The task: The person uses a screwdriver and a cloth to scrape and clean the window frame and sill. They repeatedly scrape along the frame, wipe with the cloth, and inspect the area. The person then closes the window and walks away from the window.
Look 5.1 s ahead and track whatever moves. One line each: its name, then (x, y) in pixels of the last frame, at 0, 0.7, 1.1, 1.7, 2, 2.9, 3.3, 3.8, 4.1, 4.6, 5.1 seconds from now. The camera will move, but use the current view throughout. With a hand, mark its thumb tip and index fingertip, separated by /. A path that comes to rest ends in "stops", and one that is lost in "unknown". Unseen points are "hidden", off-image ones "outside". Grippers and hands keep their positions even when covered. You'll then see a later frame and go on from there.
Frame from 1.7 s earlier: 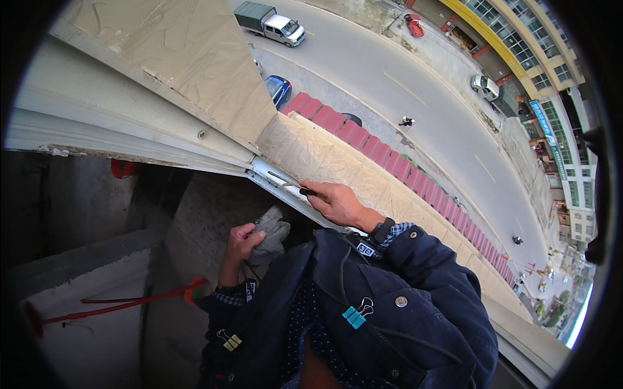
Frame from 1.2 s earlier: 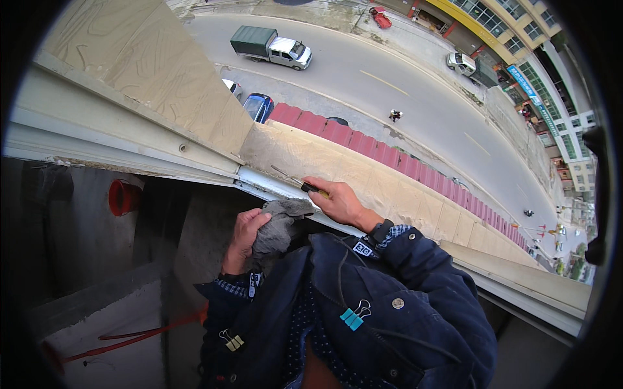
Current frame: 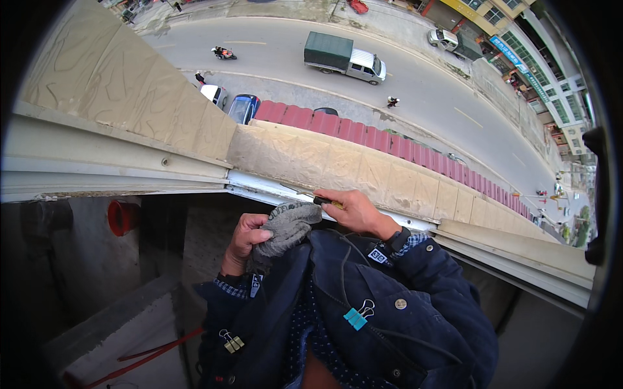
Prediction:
gray cloth: (286, 227) (273, 215) (275, 216) (275, 215) (264, 215) (241, 206) (243, 206) (243, 207) (241, 207) (237, 206) (237, 204)
black and yellow screwdriver with small brush: (314, 198) (304, 199) (298, 209) (298, 208) (281, 205) (243, 193) (268, 188) (274, 197) (271, 197) (251, 193) (247, 192)
left hand: (267, 229)/(278, 227) (259, 211)/(262, 219) (261, 212)/(262, 221) (262, 210)/(266, 218) (250, 205)/(257, 211) (229, 199)/(236, 201) (227, 197)/(238, 200) (226, 198)/(236, 199) (227, 198)/(238, 200) (225, 195)/(233, 201) (226, 188)/(229, 198)
right hand: (326, 208)/(316, 193) (318, 213)/(309, 200) (307, 217)/(304, 211) (308, 218)/(306, 212) (289, 214)/(288, 209) (250, 201)/(248, 196) (282, 193)/(276, 190) (287, 205)/(281, 200) (283, 204)/(276, 199) (259, 196)/(252, 192) (254, 200)/(248, 194)

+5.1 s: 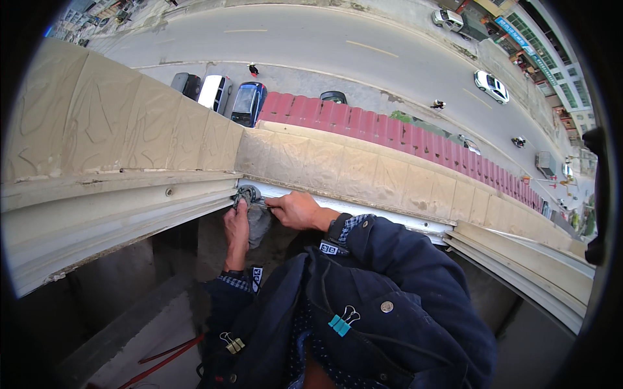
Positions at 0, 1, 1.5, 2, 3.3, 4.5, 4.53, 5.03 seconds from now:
gray cloth: (255, 214) (255, 211) (250, 211) (237, 218) (227, 273) (255, 254) stops
black and yellow screwdriver with small brush: (266, 203) (262, 201) (258, 205) (251, 210) (265, 215) (258, 196) stops
left hand: (242, 198)/(246, 207) (241, 197)/(242, 202) (233, 199)/(242, 208) (214, 207)/(226, 212) (218, 265)/(218, 271) (250, 251)/(247, 262) stops
right hand: (274, 211)/(267, 204) (271, 209)/(262, 204) (272, 213)/(259, 207) (264, 221)/(248, 215) (280, 222)/(265, 210) (274, 211)/(260, 201) (274, 211)/(260, 201) (268, 208)/(257, 201)

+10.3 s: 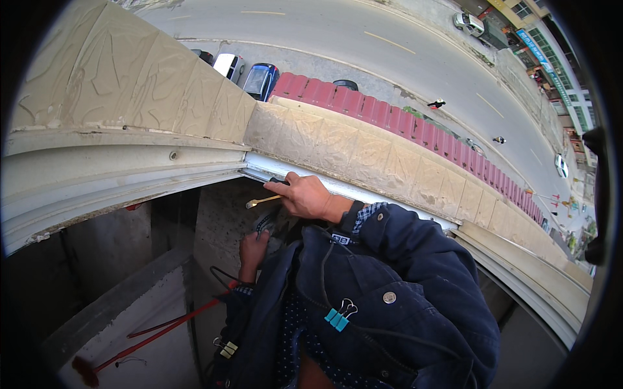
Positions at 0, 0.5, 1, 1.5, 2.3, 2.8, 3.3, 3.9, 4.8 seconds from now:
gray cloth: (267, 230) (266, 230) (264, 227) (269, 237) (249, 254) (260, 221) (257, 205) (311, 222) (404, 206)
black and yellow screwdriver with small brush: (271, 181) (268, 176) (263, 178) (272, 196) (271, 225) (269, 209) (286, 186) (325, 204) (416, 232)
left hand: (267, 231)/(259, 238) (265, 231)/(256, 236) (263, 228)/(256, 234) (268, 231)/(261, 238) (234, 241)/(239, 245) (248, 226)/(250, 226) (253, 208)/(252, 205) (309, 224)/(314, 220) (388, 214)/(393, 202)
right hand: (282, 199)/(267, 186) (279, 193)/(264, 181) (277, 195)/(259, 182) (293, 213)/(271, 203) (288, 234)/(271, 233) (272, 213)/(274, 208) (290, 195)/(289, 187) (320, 222)/(325, 209) (408, 241)/(421, 236)

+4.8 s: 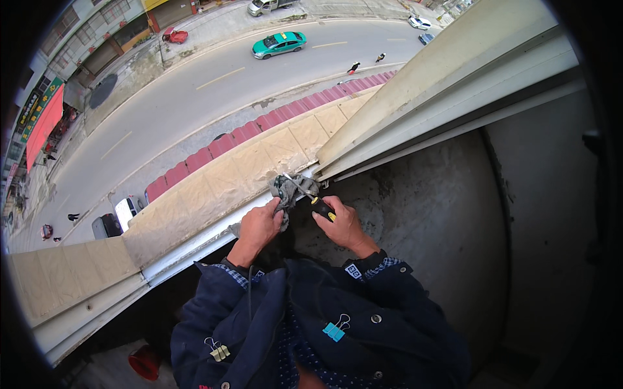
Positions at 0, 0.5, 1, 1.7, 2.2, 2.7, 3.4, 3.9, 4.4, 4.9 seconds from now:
gray cloth: (288, 193) (294, 192) (297, 193) (270, 214) (209, 255) (171, 286) (212, 266) (274, 183) (239, 207) (148, 262)
black and yellow screwdriver with small brush: (314, 200) (320, 209) (316, 203) (285, 204) (216, 245) (165, 275) (251, 235) (328, 205) (314, 204) (269, 209)
left hand: (282, 212)/(278, 199) (289, 217)/(291, 205) (288, 221)/(287, 207) (258, 228)/(255, 221) (203, 264)/(202, 260) (165, 289)/(166, 287) (217, 276)/(218, 271) (294, 196)/(288, 183) (261, 216)/(252, 212) (163, 270)/(158, 272)
right hand: (316, 214)/(323, 199) (323, 219)/(320, 201) (323, 210)/(318, 202) (296, 212)/(289, 207) (220, 250)/(217, 242) (173, 280)/(172, 278) (255, 241)/(248, 233) (332, 213)/(328, 202) (316, 210)/(311, 199) (271, 222)/(270, 201)

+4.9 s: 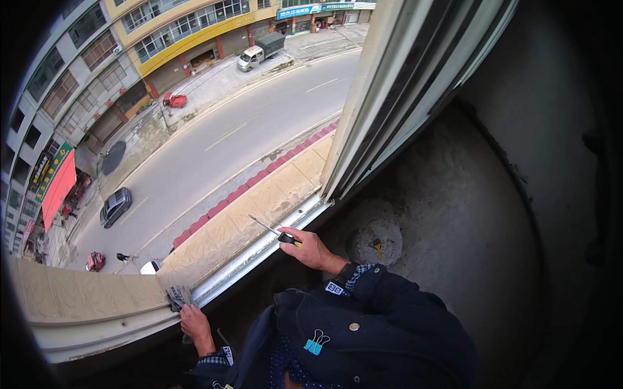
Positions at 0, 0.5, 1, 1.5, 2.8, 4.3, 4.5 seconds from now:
gray cloth: (178, 299) (209, 298) (245, 294) (286, 288) (361, 259) (326, 263) (327, 265)
black and yellow screwdriver with small brush: (280, 235) (375, 176) (373, 151) (296, 247) (359, 236) (324, 249) (328, 249)
sliding glass window sash: (423, 83) (423, 83) (433, 81) (438, 86) (420, 39) (277, 84) (220, 71)
left hand: (192, 305)/(188, 308) (253, 320)/(245, 322) (254, 320)/(248, 321) (291, 289)/(286, 297) (354, 139)/(344, 118) (163, 297)/(151, 262) (160, 290)/(134, 290)
right hand: (283, 245)/(281, 229) (358, 176)/(368, 176) (361, 156)/(376, 146) (304, 258)/(297, 245) (365, 255)/(359, 252) (331, 267)/(324, 261) (338, 265)/(328, 260)

